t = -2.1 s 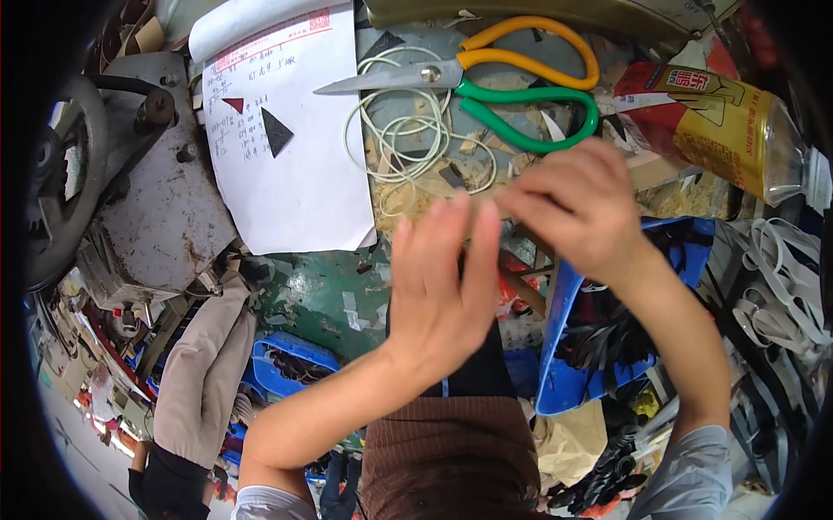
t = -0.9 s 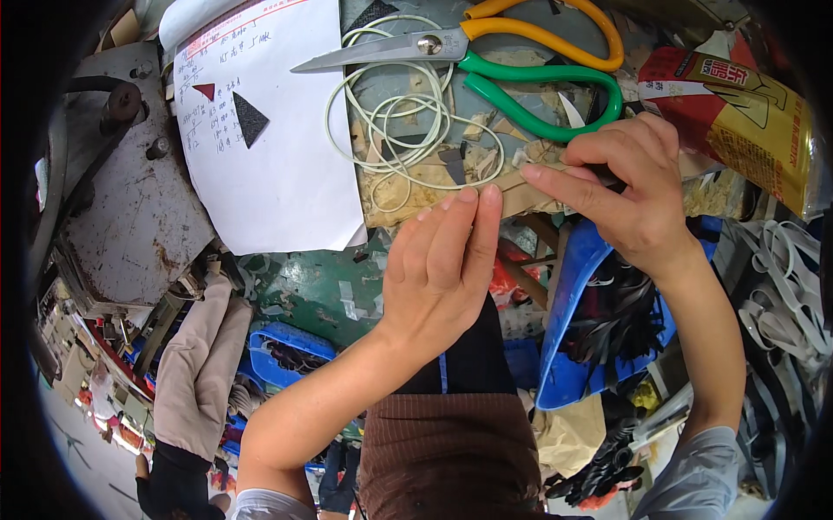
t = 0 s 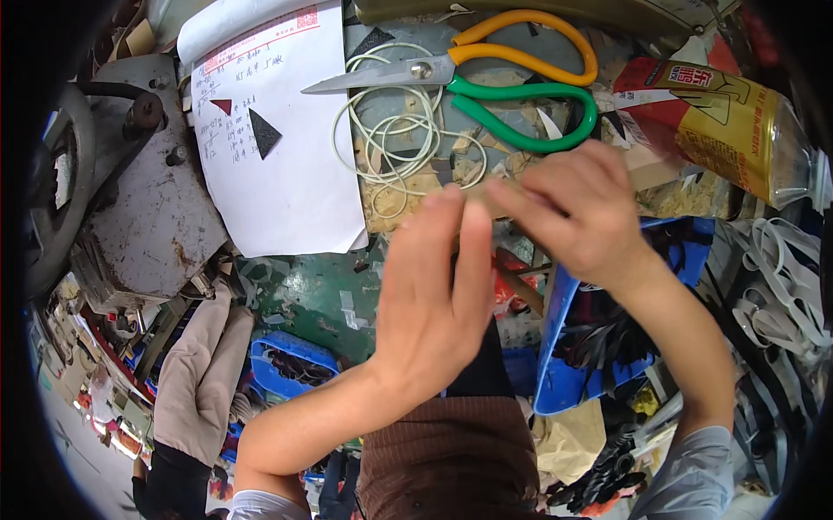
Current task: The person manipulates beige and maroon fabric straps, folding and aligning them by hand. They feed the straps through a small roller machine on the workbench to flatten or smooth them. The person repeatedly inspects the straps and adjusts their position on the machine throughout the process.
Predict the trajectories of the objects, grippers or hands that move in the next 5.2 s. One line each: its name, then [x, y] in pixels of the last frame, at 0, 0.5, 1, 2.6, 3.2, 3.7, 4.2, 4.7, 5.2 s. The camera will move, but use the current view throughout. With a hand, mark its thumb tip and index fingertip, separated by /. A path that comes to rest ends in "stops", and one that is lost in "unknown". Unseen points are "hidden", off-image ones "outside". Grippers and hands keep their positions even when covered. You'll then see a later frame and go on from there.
narrow folded beige strap: [487, 200] [508, 199] [510, 192] [472, 210] [499, 197] [505, 195] [507, 203] [523, 191] [529, 190]
left hand: [476, 273]/[488, 201] [464, 251]/[481, 209] [453, 247]/[483, 210] [455, 255]/[474, 227] [451, 254]/[474, 213] [460, 239]/[478, 198] [488, 252]/[517, 221] [485, 250]/[505, 202] [481, 239]/[504, 193]
right hand: [531, 212]/[510, 186] [575, 200]/[550, 185] [573, 183]/[538, 171] [508, 204]/[491, 178] [563, 186]/[533, 173] [561, 188]/[533, 171] [551, 199]/[533, 180] [580, 193]/[560, 177] [584, 196]/[562, 173]

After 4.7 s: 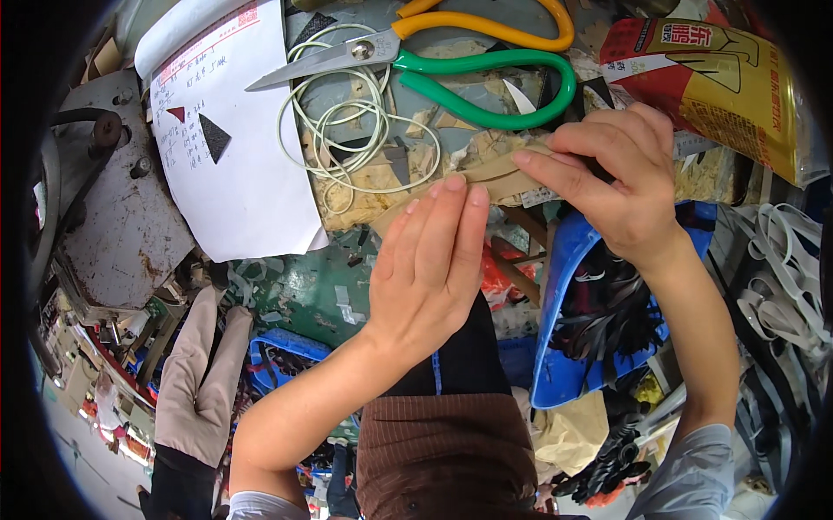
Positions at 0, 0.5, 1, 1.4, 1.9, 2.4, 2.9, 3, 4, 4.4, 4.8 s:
narrow folded beige strap: [497, 177] [504, 175] [539, 159] [530, 157] [545, 158] [564, 147] [568, 144] [569, 143] [559, 153] [570, 152] [577, 149]
left hand: [461, 243]/[476, 190] [455, 231]/[475, 180] [518, 234]/[531, 182] [500, 237]/[526, 181] [499, 216]/[521, 162] [519, 215]/[534, 155] [519, 215]/[545, 157] [523, 218]/[548, 158] [537, 239]/[575, 171] [530, 239]/[555, 165] [535, 215]/[554, 150]
right hand: [562, 176]/[536, 158] [568, 179]/[539, 155] [585, 181]/[566, 150] [587, 169]/[567, 139] [591, 178]/[575, 147] [608, 166]/[597, 130] [604, 145]/[599, 119] [605, 147]/[601, 123] [616, 164]/[608, 138] [612, 165]/[606, 145] [613, 169]/[599, 140]

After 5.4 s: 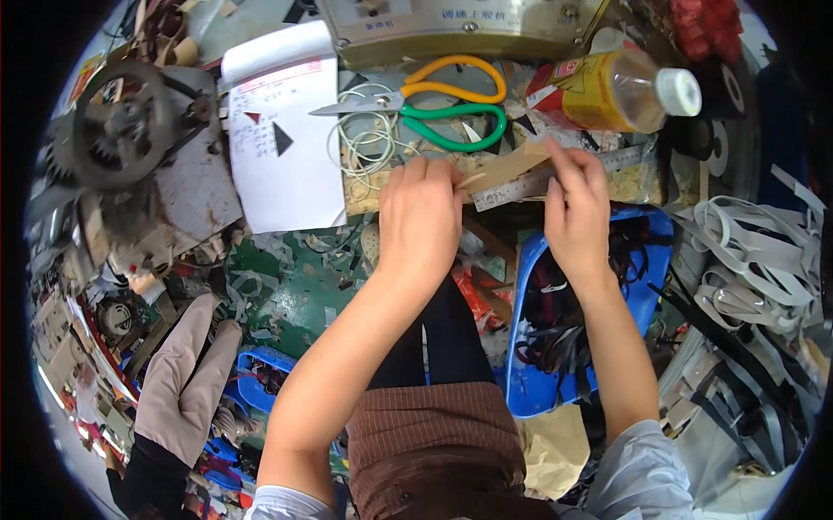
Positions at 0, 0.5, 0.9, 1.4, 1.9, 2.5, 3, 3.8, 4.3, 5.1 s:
narrow folded beige strap: [488, 174] [424, 343] [208, 436] [185, 460] [209, 474] [160, 481] [189, 475] [193, 475] [219, 473] [152, 451]
left hand: [455, 193]/[450, 177] [383, 408]/[334, 408] outside outside/[270, 517] outside outside outside outside outside [317, 518]/[333, 519]
right hand: [557, 190]/[553, 151] outside/[331, 381] unknown

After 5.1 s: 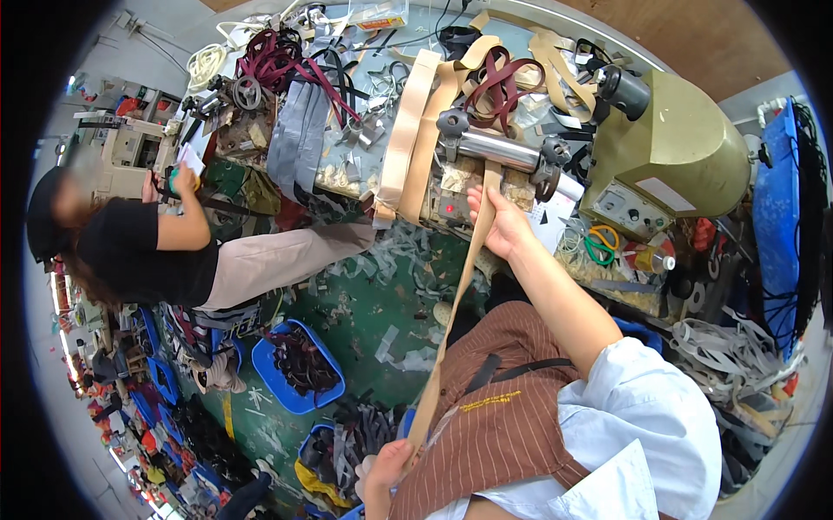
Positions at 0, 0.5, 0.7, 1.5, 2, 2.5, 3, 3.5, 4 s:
narrow folded beige strap: [458, 296] [465, 278] [474, 235] [504, 87] [489, 101] [550, 82] [603, 113] [562, 89] [517, 76]
left hand: [409, 444]/[421, 449] [420, 425]/[431, 429] [419, 412]/[429, 417] [423, 351]/[429, 353] [453, 373]/[456, 371] [522, 166]/[541, 164] [540, 20]/[559, 26] outside outside
right hand: [491, 188]/[475, 188] [481, 206]/[465, 211] [477, 209]/[460, 215] [493, 228]/[481, 231] [488, 103]/[494, 104] [586, 106]/[584, 115] [674, 224]/[674, 238] [678, 295]/[677, 308] [642, 309]/[641, 321]

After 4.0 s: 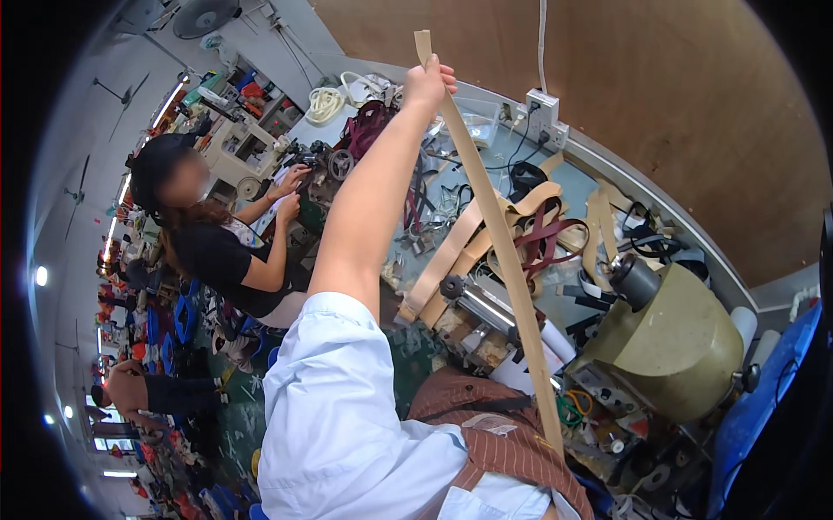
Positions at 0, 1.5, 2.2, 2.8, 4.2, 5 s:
narrow folded beige strap: [510, 266] [566, 296] [567, 310] [501, 321] stops
bunch of wide beige straps: [476, 247] [483, 253] [445, 253] [367, 340] [341, 375] [363, 334]
left hand: [428, 58]/[445, 73] [446, 313]/[440, 307] [392, 260]/[400, 264] [322, 342]/[333, 349] [296, 370]/[298, 364] outside
right hand: [569, 475]/[565, 484] [561, 471]/[564, 469] [561, 446]/[563, 442] [446, 332]/[411, 340] [354, 407]/[346, 390] [457, 213]/[441, 213]

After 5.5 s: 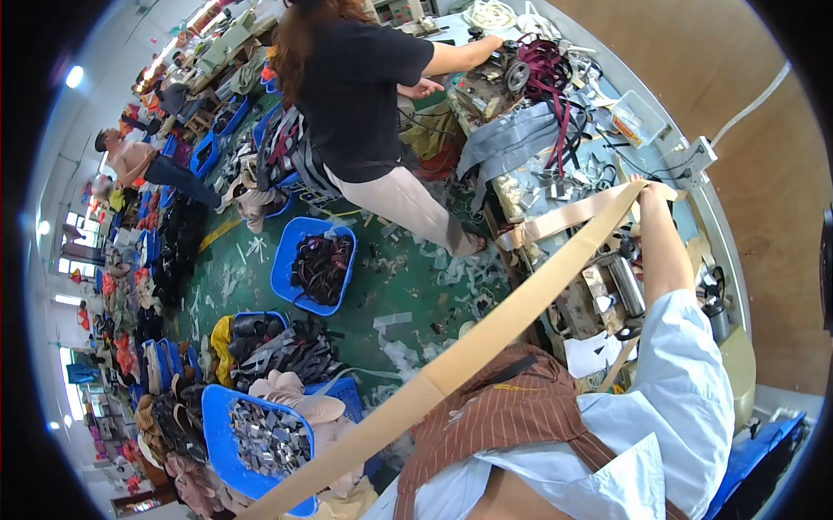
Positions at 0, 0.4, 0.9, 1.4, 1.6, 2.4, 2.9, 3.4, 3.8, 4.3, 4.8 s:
bunch of wide beige straps: [601, 227] [595, 232] [594, 203] [621, 224] stops
single wide beige strap: [410, 406] [365, 465] [303, 406] [535, 312] [578, 320] [568, 300] [570, 306] [587, 310] [576, 309] [585, 341] [592, 357]
metal strap folding guide: [605, 302] [605, 302] [605, 302] [590, 308] [566, 364] [590, 264] [587, 263] [595, 272] [599, 286] [619, 308] [617, 331]
left hand: [210, 480]/[217, 478] [182, 459]/[188, 463] [292, 396]/[288, 395] [530, 314]/[527, 313] [587, 311]/[572, 309] [574, 287]/[558, 291] [576, 280]/[582, 260] [592, 291]/[595, 272] [588, 297]/[574, 299] [596, 331]/[593, 322] [596, 342]/[595, 337]
right hand: [652, 184]/[645, 179] [662, 151]/[651, 146] [702, 161]/[696, 161] [597, 311]/[590, 308] [576, 364]/[571, 359] [582, 295]/[588, 275] [584, 299]/[594, 269] [603, 295]/[628, 263] [605, 309]/[623, 284] [656, 307]/[645, 316] [658, 332]/[656, 333]

